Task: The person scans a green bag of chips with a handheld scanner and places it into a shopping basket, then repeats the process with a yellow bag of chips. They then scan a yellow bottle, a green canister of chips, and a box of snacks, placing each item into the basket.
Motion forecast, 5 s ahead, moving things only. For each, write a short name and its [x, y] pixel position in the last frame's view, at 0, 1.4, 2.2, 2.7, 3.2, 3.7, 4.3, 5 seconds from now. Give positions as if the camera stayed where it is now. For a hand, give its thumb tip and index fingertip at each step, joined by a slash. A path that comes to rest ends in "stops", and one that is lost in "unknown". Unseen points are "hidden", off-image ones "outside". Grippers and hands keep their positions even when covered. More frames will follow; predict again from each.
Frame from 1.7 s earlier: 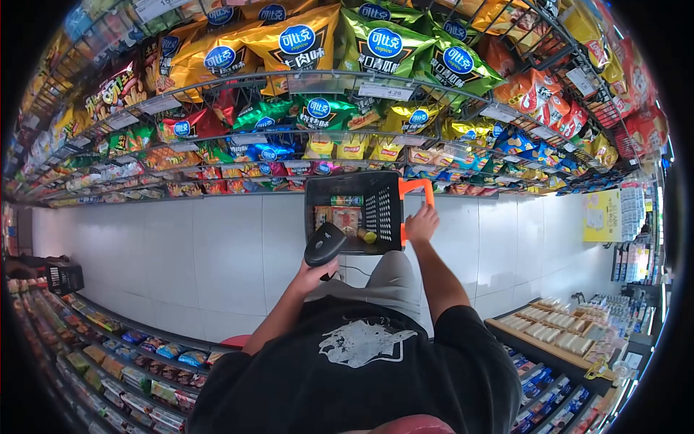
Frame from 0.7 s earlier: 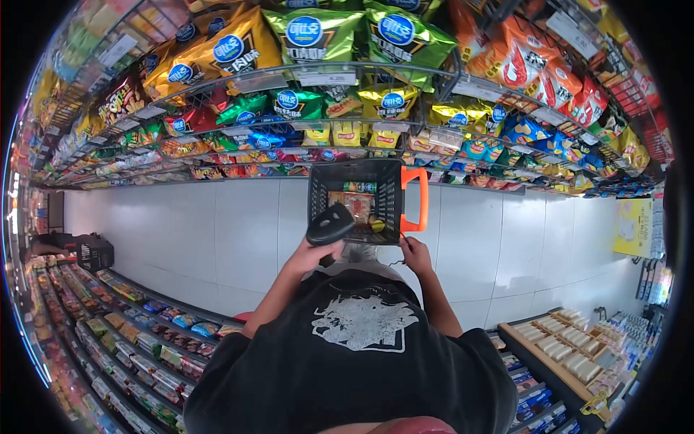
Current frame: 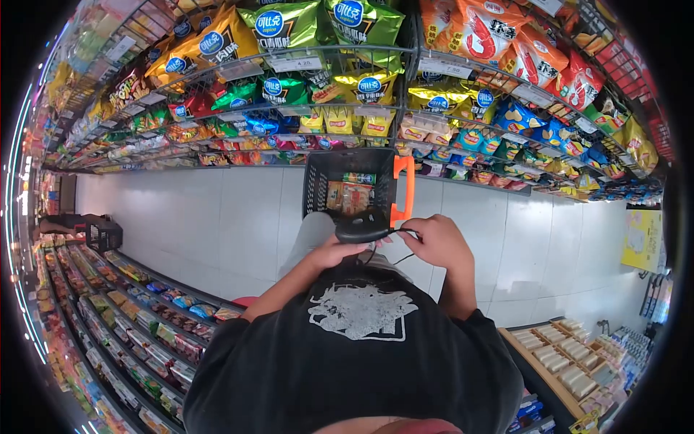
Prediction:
black handheld barcode scanner: [361, 231] [249, 226] [235, 221] [233, 221] [236, 222] [243, 219] [283, 224] [276, 219]
black shopping basket with orange handle: [351, 190] [347, 192] [337, 191] stops
left hand: [364, 248]/[381, 236] [252, 235]/[263, 233] [232, 233]/[246, 230] [232, 233]/[244, 230] [234, 234]/[247, 231] [243, 231]/[256, 227] [285, 241]/[297, 234] [279, 233]/[291, 225]
right hand: [405, 235]/[407, 232] [393, 214]/[412, 206] [395, 219]/[403, 201] [402, 220]/[397, 213] [398, 223]/[396, 216] [383, 152]/[386, 145] [372, 106]/[376, 74] [370, 100]/[379, 71]

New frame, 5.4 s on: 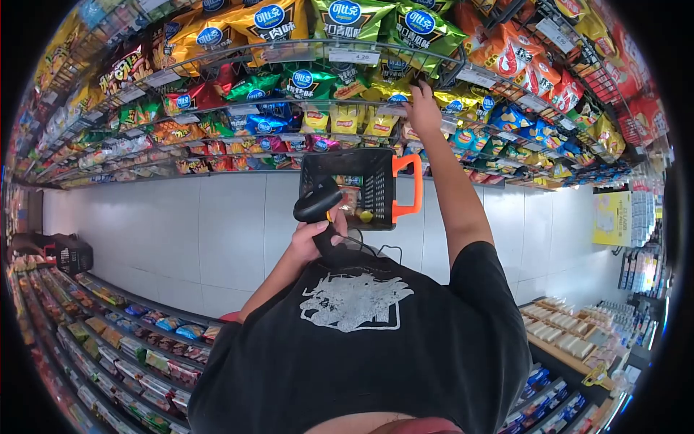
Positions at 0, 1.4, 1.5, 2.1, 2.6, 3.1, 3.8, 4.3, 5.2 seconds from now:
black handheld barcode scanner: [319, 208] [254, 197] [255, 199] [294, 199] [327, 194] [334, 202] [357, 210] [359, 210] [351, 213]
left hand: [323, 225]/[332, 216] [255, 213]/[268, 207] [255, 210]/[268, 205] [296, 214]/[307, 210] [330, 207]/[338, 204] [341, 215]/[346, 211] [364, 222]/[368, 216] [367, 222]/[371, 216] [359, 224]/[362, 220]
right hand: [406, 108]/[413, 90] [363, 177]/[371, 160] [365, 184]/[372, 168] [398, 199]/[402, 190] [411, 187]/[413, 181] [415, 197]/[421, 193] stops

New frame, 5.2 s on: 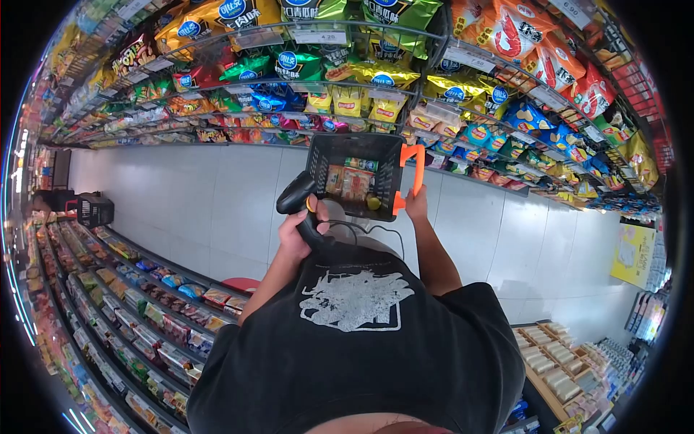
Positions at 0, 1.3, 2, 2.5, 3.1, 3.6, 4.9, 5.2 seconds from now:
black handheld barcode scanner: [298, 200] [254, 173] [226, 167] [237, 167] [243, 180] [246, 193] [224, 184] [220, 184]
black shopping basket with orange handle: [357, 176] [308, 165] [293, 165] [300, 171] [302, 183] [303, 192] [282, 185] [280, 183]
left hand: [303, 212]/[311, 208] [255, 182]/[267, 179] [225, 174]/[237, 173] [238, 174]/[248, 175] [246, 191]/[256, 189] [248, 202]/[258, 200] [224, 191]/[234, 190] [221, 191]/[230, 189]

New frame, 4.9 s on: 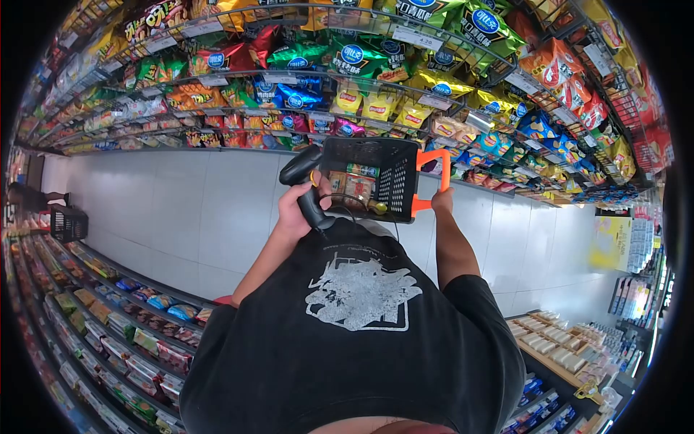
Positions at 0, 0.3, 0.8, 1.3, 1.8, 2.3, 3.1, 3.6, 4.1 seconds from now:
black handheld barcode scanner: [303, 175] [296, 174] [288, 181] [279, 187] [289, 185] [289, 187] [295, 184] [305, 178] [308, 181]
left hand: [306, 183]/[315, 182] [299, 183]/[308, 181] [292, 190]/[302, 187] [283, 196]/[294, 193] [292, 192]/[303, 192] [290, 194]/[304, 196] [295, 190]/[309, 193] [307, 186]/[320, 188] [310, 191]/[322, 192]
right hand: [439, 191]/[446, 192] [436, 189]/[444, 190] [434, 189]/[442, 189] [434, 187]/[441, 188] [433, 188]/[441, 187] [432, 188]/[440, 188] [432, 188]/[440, 188] [432, 188]/[442, 187] [437, 178]/[452, 174]

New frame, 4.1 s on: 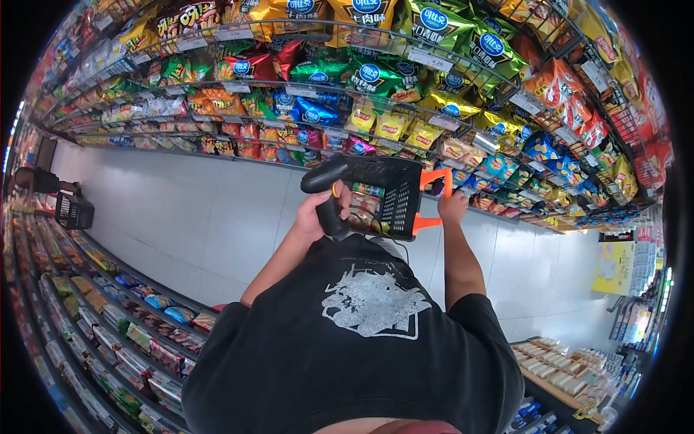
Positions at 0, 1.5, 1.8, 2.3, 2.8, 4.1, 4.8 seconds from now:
black handheld barcode scanner: [324, 182] [316, 197] [306, 202] [313, 194] [356, 194] [363, 208] [379, 211]
shiny yellow bag of chips: [450, 105] [446, 100] [447, 96] [452, 105] [441, 182] [419, 197] [429, 190]
left hand: [325, 192]/[336, 194] [317, 205]/[329, 206] [308, 210]/[320, 212] [317, 198]/[327, 203] [362, 201]/[364, 209] [367, 221]/[365, 229] [375, 224]/[372, 231]
right hand: [444, 196]/[458, 193] [433, 105]/[460, 99] [428, 99]/[456, 98] [445, 116]/[462, 109] [463, 186]/[456, 172] [388, 196]/[384, 180] [435, 184]/[415, 171]

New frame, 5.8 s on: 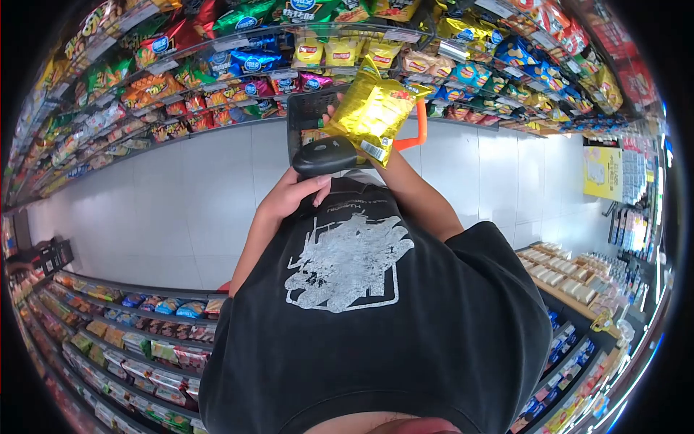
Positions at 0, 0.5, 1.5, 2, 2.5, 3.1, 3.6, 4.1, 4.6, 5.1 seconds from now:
black handheld barcode scanner: [324, 159] [318, 156] [327, 150] [332, 152] [336, 156] [343, 157] [330, 148] [339, 138] [361, 139] [365, 160]
shiny yellow bag of chips: [376, 111] [365, 106] [371, 109] [371, 110] [370, 111] [382, 117] [378, 119] [382, 118] [391, 114] [391, 121]
left hand: [326, 180]/[334, 175] [319, 172]/[320, 174] [330, 164]/[333, 165] [334, 169]/[337, 172] [339, 171]/[339, 175] [346, 172]/[346, 178] [336, 163]/[336, 171] [344, 151]/[344, 156] [363, 153]/[361, 163] [366, 177]/[361, 181]
right hand: [372, 100]/[340, 96] [360, 97]/[336, 93] [367, 104]/[345, 102] [372, 105]/[342, 101] [376, 108]/[344, 103] [385, 113]/[354, 107] [384, 115]/[356, 108] [388, 112]/[362, 105] [390, 108]/[367, 105] [395, 116]/[368, 114]

